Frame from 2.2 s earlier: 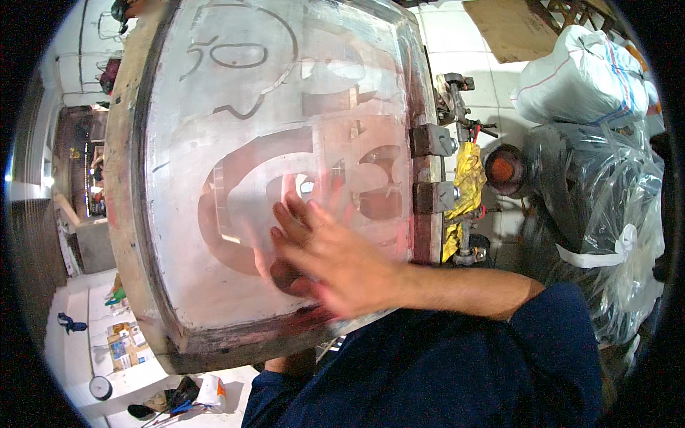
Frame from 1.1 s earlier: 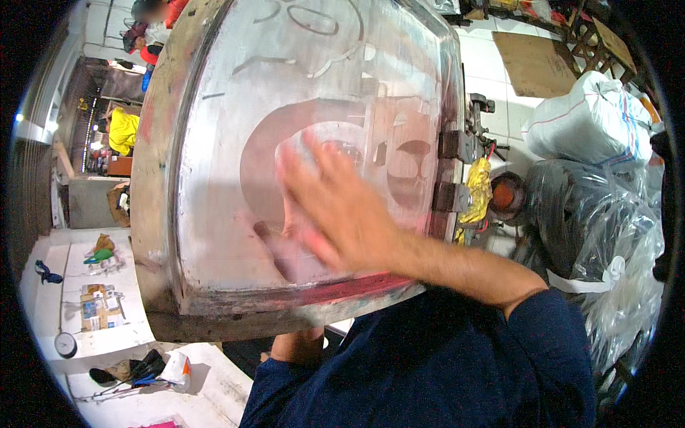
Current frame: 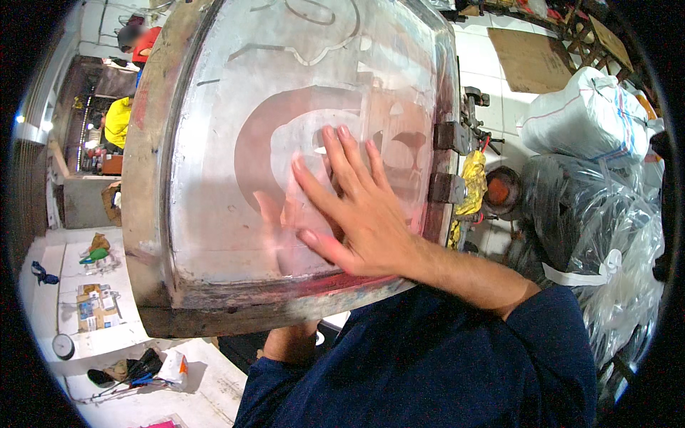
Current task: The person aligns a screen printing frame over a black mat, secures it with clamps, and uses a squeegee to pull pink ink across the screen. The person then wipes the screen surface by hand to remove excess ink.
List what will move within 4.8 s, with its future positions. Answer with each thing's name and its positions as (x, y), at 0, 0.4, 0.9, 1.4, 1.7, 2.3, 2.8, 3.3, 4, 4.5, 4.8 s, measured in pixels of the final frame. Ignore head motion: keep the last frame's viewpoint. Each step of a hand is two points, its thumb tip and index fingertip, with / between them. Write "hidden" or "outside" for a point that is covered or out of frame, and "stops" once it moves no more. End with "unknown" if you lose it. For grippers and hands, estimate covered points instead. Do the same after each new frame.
wooden screen printing frame: (300, 141) (295, 144) (299, 140) (310, 140) (315, 132) (315, 130) (317, 130) (312, 131) hidden hidden hidden
left hand: (251, 202)/(302, 154) (251, 199)/(301, 153) (258, 193)/(297, 173) (256, 190)/(327, 155) (255, 189)/(324, 154) (262, 175)/(302, 145) (295, 176)/(295, 145) (282, 201)/(294, 158) unknown
right hand: (309, 231)/(301, 163) (312, 230)/(294, 172) (288, 213)/(270, 152) (299, 220)/(300, 141) (363, 203)/(379, 146) (334, 197)/(346, 129) (328, 198)/(342, 133) (325, 232)/(324, 171) (334, 125)/(360, 73) (326, 141)/(343, 91) (295, 224)/(279, 176)

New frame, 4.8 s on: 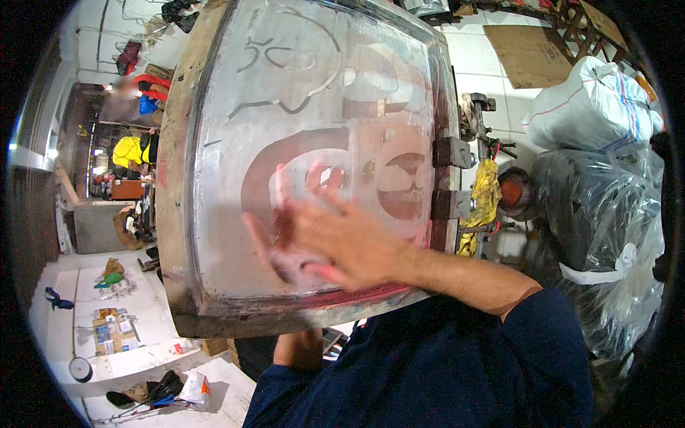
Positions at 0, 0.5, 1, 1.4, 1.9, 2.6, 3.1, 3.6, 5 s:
right hand: (309, 256)/(289, 209) (304, 240)/(296, 180) (307, 231)/(310, 169) (312, 234)/(311, 174) (299, 239)/(291, 173) (320, 217)/(312, 166) (356, 208)/(346, 164) (363, 202)/(357, 168) (314, 168)/(346, 116)

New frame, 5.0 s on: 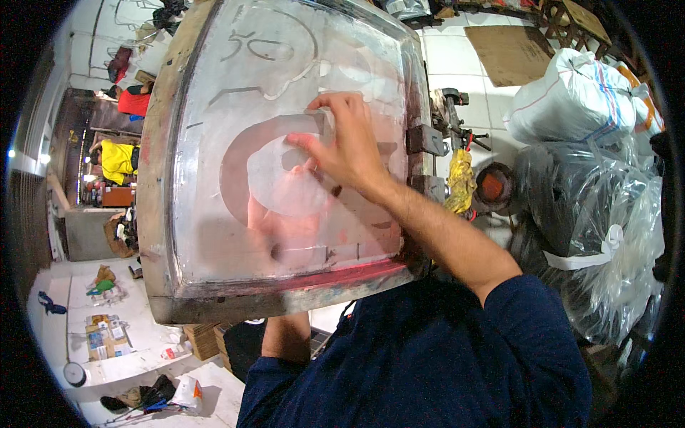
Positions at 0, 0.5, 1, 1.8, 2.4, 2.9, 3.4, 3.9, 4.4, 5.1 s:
wooden screen printing frame: (289, 148) (289, 147) (287, 142) (287, 142) (287, 153) (286, 153) (286, 155) (283, 155) (291, 155) (230, 111)
left hand: (243, 189)/(295, 155) (236, 208)/(281, 168) (240, 187)/(289, 150) (243, 158)/(308, 125) (235, 197)/(277, 169) (241, 203)/(275, 172) (240, 205)/(274, 175) (248, 198)/(279, 170) (204, 243)/(226, 220) (250, 214)/(253, 217)
right hand: (288, 155)/(317, 108) (314, 125)/(340, 85) (330, 192)/(322, 148) (286, 206)/(285, 137) (283, 199)/(276, 145) (299, 187)/(300, 136) (292, 196)/(289, 140) (292, 199)/(286, 142) (431, 160)/(423, 154) (489, 207)/(487, 209)

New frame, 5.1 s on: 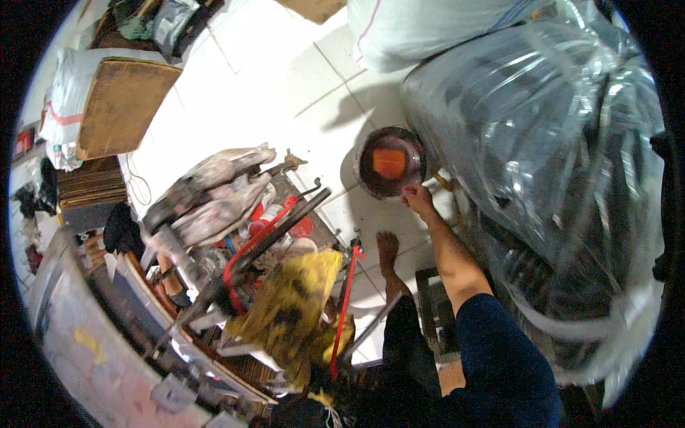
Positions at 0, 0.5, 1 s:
wooden screen printing frame: (96, 353) hidden (133, 375)
right hand: (402, 189)/(401, 191) (386, 176)/(388, 173) (408, 165)/(411, 176)

